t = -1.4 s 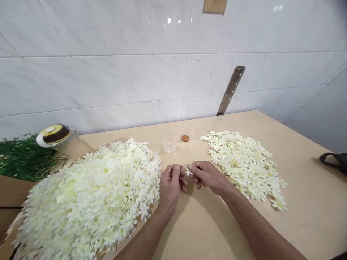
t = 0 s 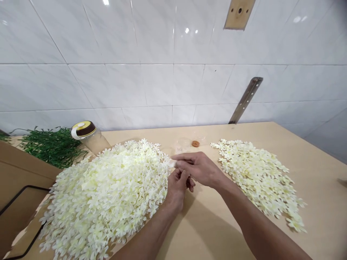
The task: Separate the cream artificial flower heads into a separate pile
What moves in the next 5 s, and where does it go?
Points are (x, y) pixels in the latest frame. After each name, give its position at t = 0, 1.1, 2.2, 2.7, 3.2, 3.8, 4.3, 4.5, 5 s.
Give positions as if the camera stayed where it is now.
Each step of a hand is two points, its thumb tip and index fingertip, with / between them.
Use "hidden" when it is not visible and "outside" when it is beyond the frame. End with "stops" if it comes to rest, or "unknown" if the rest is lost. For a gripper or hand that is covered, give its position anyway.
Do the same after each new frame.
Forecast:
white artificial flower head: (172, 164) (197, 177) (203, 173) (200, 168) (197, 171) (193, 173) (196, 168) (173, 167) hidden
white artificial flower head: hidden hidden (190, 170) (190, 171) (191, 171) (191, 172) (184, 177) (181, 179) (181, 179)
left hand: (189, 168)/(190, 176) (191, 169)/(195, 175) (189, 167)/(189, 175) (188, 167)/(189, 175) (188, 167)/(189, 176) (188, 167)/(189, 175) (196, 174)/(196, 181) (204, 185)/(203, 191) (206, 187)/(206, 193)
right hand: (179, 162)/(175, 163) (197, 173)/(203, 183) (204, 168)/(208, 180) (203, 164)/(206, 177) (188, 152)/(191, 160) (195, 172)/(199, 178) (198, 163)/(200, 174) (174, 166)/(176, 166) (221, 159)/(219, 155)

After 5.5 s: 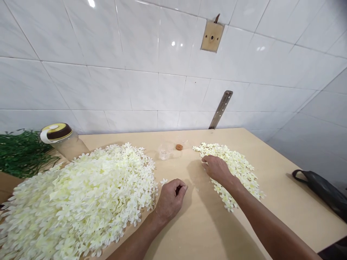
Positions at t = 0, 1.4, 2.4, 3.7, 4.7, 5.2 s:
cream artificial flower head: hidden (180, 174) (184, 178) (184, 181) (180, 179) (185, 181)
left hand: (187, 187)/(187, 193) (178, 173)/(177, 181) (181, 176)/(182, 179) (185, 178)/(186, 189) (177, 173)/(185, 188) (183, 176)/(189, 188)
right hand: (206, 164)/(204, 165) (181, 179)/(178, 169) (186, 180)/(183, 182) (190, 179)/(183, 176) (186, 181)/(181, 180) (189, 183)/(185, 180)

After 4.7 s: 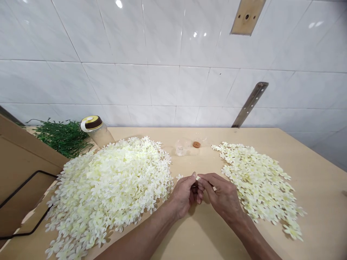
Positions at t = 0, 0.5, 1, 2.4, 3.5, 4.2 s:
cream artificial flower head: (197, 177) (202, 179) (201, 183) (204, 181) (207, 183) (207, 181)
left hand: (194, 170)/(202, 187) (201, 174)/(207, 187) (201, 175)/(202, 190) (204, 179)/(202, 187) (203, 178)/(207, 192) (207, 179)/(206, 193)
right hand: (204, 180)/(197, 178) (207, 182)/(202, 179) (202, 187)/(196, 176) (208, 185)/(201, 178) (210, 178)/(211, 189) (212, 177)/(205, 179)

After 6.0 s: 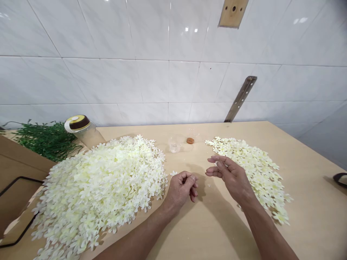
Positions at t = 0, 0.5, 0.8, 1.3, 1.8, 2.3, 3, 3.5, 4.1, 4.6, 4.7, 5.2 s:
cream artificial flower head: (216, 163) (214, 166) (213, 164) (205, 172) (198, 173) (196, 173) (195, 173) (194, 174) (194, 176) (192, 175) (191, 176) (194, 173)
left hand: (197, 176)/(197, 182) (193, 183)/(197, 184) (186, 177)/(192, 174) (195, 178)/(196, 178) (192, 171)/(196, 179) (193, 172)/(193, 179) (192, 170)/(194, 179) (194, 171)/(193, 181) (193, 170)/(192, 183) (191, 171)/(192, 185) (191, 170)/(191, 184) (192, 170)/(193, 179)
right hand: (218, 161)/(213, 159) (216, 161)/(209, 165) (212, 164)/(210, 162) (201, 170)/(198, 166) (197, 176)/(194, 168) (197, 177)/(195, 168) (197, 177)/(194, 171) (197, 176)/(193, 170) (196, 178)/(192, 171) (196, 176)/(196, 184) (195, 178)/(194, 184) (199, 175)/(195, 171)

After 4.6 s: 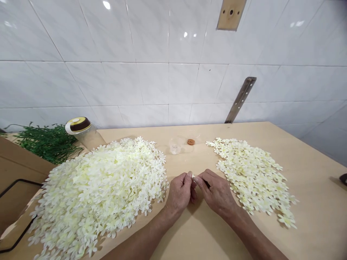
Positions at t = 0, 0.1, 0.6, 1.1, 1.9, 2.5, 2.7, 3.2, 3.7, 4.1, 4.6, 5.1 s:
cream artificial flower head: (193, 177) (193, 178) (195, 175) (195, 175) (196, 177) (195, 178) (191, 176) (193, 175) (187, 170) stops
left hand: (192, 172)/(194, 187) (192, 172)/(193, 186) (194, 171)/(195, 181) (194, 171)/(197, 180) (195, 177)/(195, 179) (195, 176)/(194, 182) (193, 173)/(191, 178) (191, 170)/(193, 177) (185, 163)/(188, 175) (186, 164)/(188, 174) (189, 167)/(192, 174) (188, 167)/(189, 171)
right hand: (197, 178)/(198, 186) (197, 180)/(195, 186) (200, 177)/(197, 172) (201, 175)/(196, 175) (174, 152)/(173, 147) (173, 153)/(176, 156) (172, 153)/(177, 157) (172, 142)/(173, 144) (196, 148)/(197, 156) (189, 172)/(186, 166) (191, 170)/(189, 169) (191, 169)/(188, 170)

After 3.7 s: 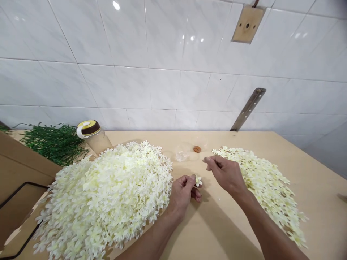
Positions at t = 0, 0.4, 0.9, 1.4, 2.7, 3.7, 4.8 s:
cream artificial flower head: (198, 181) (196, 179) (198, 179) (197, 180) (201, 178) (210, 182) (209, 177)
left hand: (196, 174)/(198, 186) (197, 175)/(198, 185) (200, 178)/(201, 185) (199, 178)/(199, 182) (197, 180)/(197, 181) (199, 196)/(203, 193) (205, 186)/(203, 187)
right hand: (208, 158)/(207, 167) (200, 183)/(196, 176) (201, 181)/(198, 179) (201, 180)/(198, 180) (204, 176)/(202, 183) (213, 183)/(208, 174) (212, 175)/(209, 171)

